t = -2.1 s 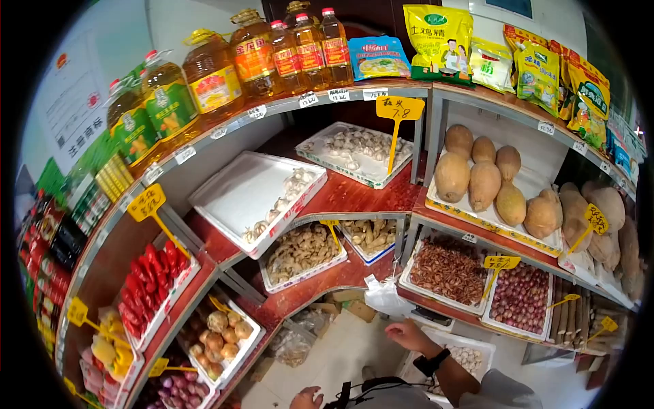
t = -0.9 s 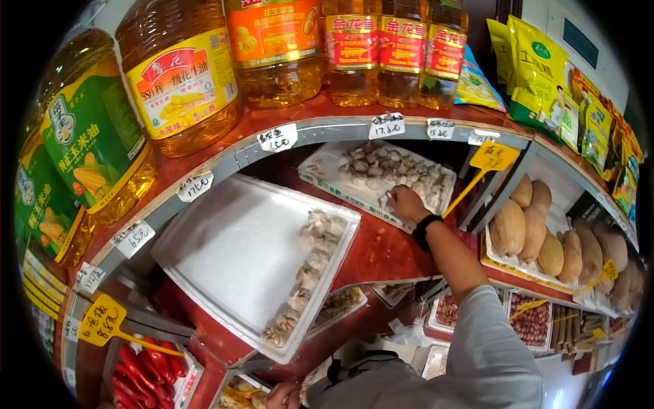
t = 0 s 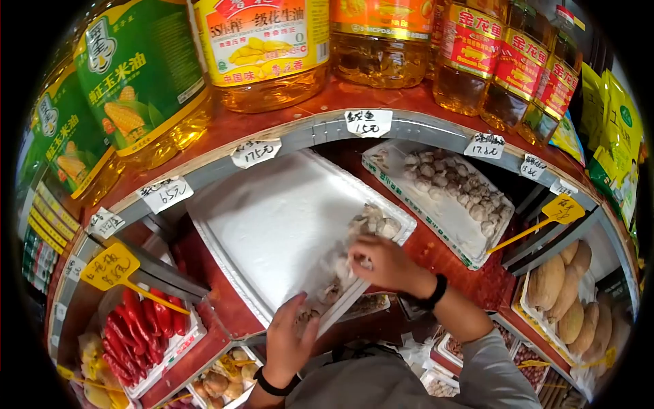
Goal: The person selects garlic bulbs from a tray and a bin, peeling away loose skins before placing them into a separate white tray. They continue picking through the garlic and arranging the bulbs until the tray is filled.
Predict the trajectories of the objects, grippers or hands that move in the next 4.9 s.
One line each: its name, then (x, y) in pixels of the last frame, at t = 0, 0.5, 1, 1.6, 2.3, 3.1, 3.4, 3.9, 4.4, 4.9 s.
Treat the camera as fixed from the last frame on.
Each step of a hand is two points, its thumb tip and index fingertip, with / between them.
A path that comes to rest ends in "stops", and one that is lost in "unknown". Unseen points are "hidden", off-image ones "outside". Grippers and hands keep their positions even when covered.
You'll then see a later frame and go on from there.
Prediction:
white garlic bulb: (353, 263) (322, 279) (324, 280) (327, 281) (324, 283) (325, 290) (329, 289) (337, 275) (337, 246) (340, 250)
loose garlic skin: hidden hidden hidden hidden hidden hidden hidden (283, 301) (289, 329) (299, 347)
left hand: (314, 317)/(303, 296) (306, 298)/(293, 268) (304, 290)/(303, 281) (309, 281)/(310, 274) (291, 277)/(302, 270) (307, 294)/(305, 292) (307, 296)/(309, 297) (278, 289)/(282, 286) (291, 320)/(289, 314) (288, 323)/(293, 343)
right hand: (353, 262)/(356, 257) (320, 279)/(317, 274) (319, 303)/(314, 274) (329, 293)/(327, 264) (320, 296)/(321, 266) (327, 299)/(321, 272) (335, 294)/(324, 271) (345, 281)/(333, 265) (342, 249)/(334, 231) (342, 241)/(338, 242)

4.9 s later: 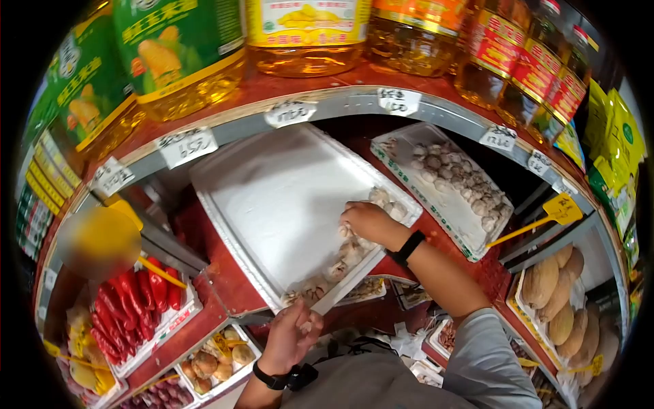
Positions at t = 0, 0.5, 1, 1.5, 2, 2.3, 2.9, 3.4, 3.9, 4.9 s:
white garlic bulb: hidden hidden (449, 184) (435, 368) outside outside outside outside (386, 286) (330, 230)
left hand: (296, 297)/(299, 319) (360, 318)/(346, 335) (365, 313)/(370, 325) (402, 341)/(394, 347) (414, 390)/(412, 392) (409, 399)/(405, 400) (412, 380)/(411, 381) (420, 399)/(424, 392) (326, 354)/(331, 350) (266, 278)/(271, 274)
right hand: (350, 221)/(346, 222) (401, 186)/(397, 180) (458, 180)/(455, 179) (448, 371)/(445, 368) outside outside outside outside (400, 286)/(400, 281) (333, 245)/(331, 238)

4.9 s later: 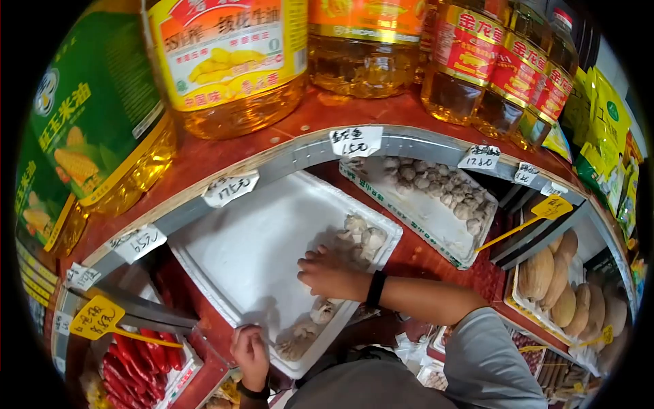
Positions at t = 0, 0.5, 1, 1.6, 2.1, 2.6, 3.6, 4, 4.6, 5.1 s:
white garlic bulb: hidden hidden (446, 206) (299, 303) (301, 299) (301, 299) (296, 304) (297, 304) (298, 301) (300, 299)
white garlic bulb: hidden hidden hidden hidden (401, 180) (366, 210) (281, 318) stops
left hand: (255, 334)/(259, 329) (253, 331)/(256, 328) (254, 327)/(259, 323) (256, 328)/(262, 323) (257, 327)/(263, 323) (257, 327)/(263, 322) (267, 327)/(267, 320) (256, 324)/(255, 319) (275, 319)/(274, 311) (266, 319)/(265, 312)
right hand: (316, 286)/(312, 280) (431, 197)/(437, 192) (439, 209)/(439, 197) (303, 300)/(299, 303) (397, 184)/(394, 169) (363, 225)/(355, 197) (297, 301)/(284, 296) (291, 312)/(280, 300) (291, 317)/(291, 313) (306, 326)/(304, 322)

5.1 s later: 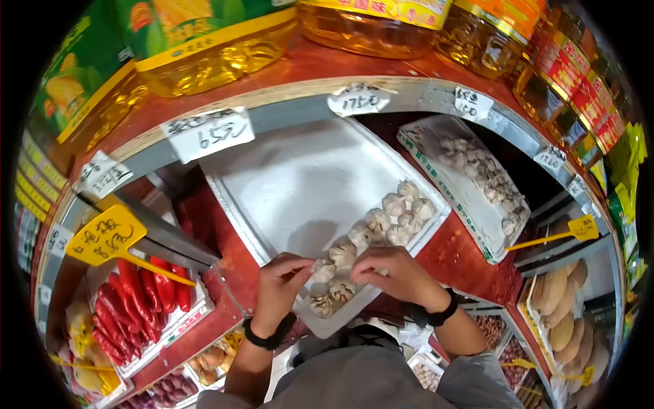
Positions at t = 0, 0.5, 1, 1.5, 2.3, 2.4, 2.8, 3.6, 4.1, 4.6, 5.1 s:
white garlic bulb: hidden hidden hidden hidden hidden hidden hidden hidden (449, 157) (334, 254) (301, 283)
left hand: (311, 266)/(313, 258) (373, 317)/(386, 302) (389, 346)/(391, 348) outside (390, 377)/(389, 372) (350, 349)/(353, 341) (310, 282)/(315, 260) (308, 278)/(314, 258) (299, 264)/(308, 255) (280, 250)/(291, 236) (307, 289)/(305, 267)
right hand: (358, 281)/(357, 276) (413, 315)/(412, 308) (436, 408)/(437, 407) outside outside (404, 408)/(403, 407) (428, 347)/(427, 344) (471, 229)/(464, 225) (444, 156)/(443, 151) (352, 247)/(350, 246) (317, 275)/(316, 270)

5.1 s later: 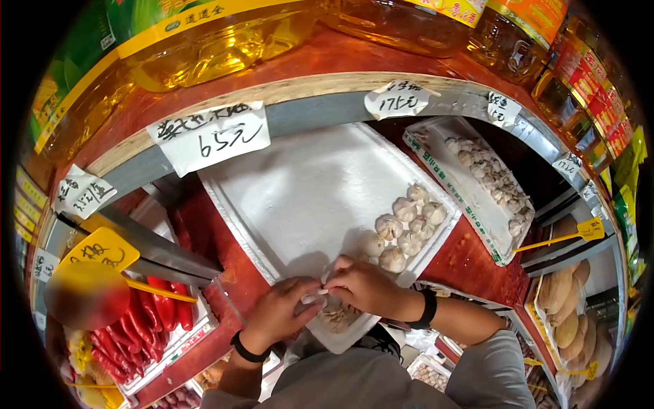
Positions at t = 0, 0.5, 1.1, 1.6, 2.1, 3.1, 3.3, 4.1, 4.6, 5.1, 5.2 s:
white garlic bulb: hidden hidden hidden hidden hidden (386, 171) (388, 189) stops
white garlic bulb: hidden hidden hidden hidden hidden hidden hidden hidden (476, 161) (374, 206) (371, 210)
left hand: (320, 304)/(317, 281) (326, 311)/(324, 279) (332, 309)/(321, 267) (334, 305)/(328, 270) (334, 307)/(327, 272) stops
right hand: (331, 289)/(328, 284) (447, 186)/(441, 184) (467, 146)/(468, 142) (414, 170)/(408, 167) (415, 175)/(409, 177) (400, 170)/(401, 170) (397, 190)/(400, 187) (440, 139)/(441, 139) (477, 158)/(475, 154) (379, 201)/(369, 201) (376, 208)/(368, 207)

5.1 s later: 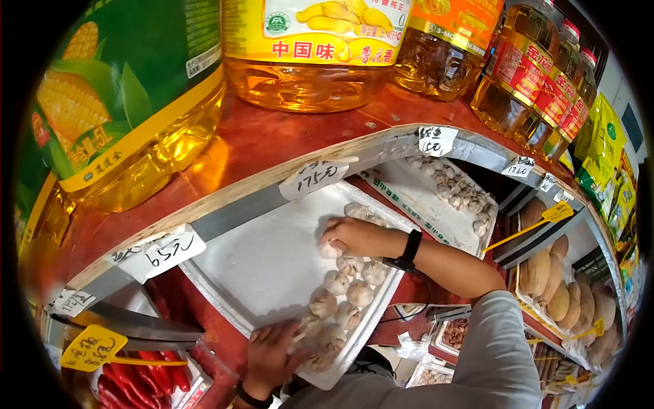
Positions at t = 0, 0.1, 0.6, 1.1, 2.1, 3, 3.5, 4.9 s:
white garlic bulb: hidden hidden hidden hidden (330, 254) (318, 265) stops
left hand: (309, 348)/(297, 321) (309, 348)/(296, 321) (308, 346)/(297, 322) (297, 344)/(294, 323) (305, 338)/(294, 323) (304, 338)/(291, 323) (300, 296)/(297, 284) (317, 276)/(313, 254)
right hand: (335, 242)/(325, 244) (333, 248)/(326, 249) (332, 255)/(330, 247) (419, 155)/(420, 154) (337, 257)/(335, 258) (325, 263)/(299, 261) (320, 255)/(314, 257) (335, 241)/(328, 237)

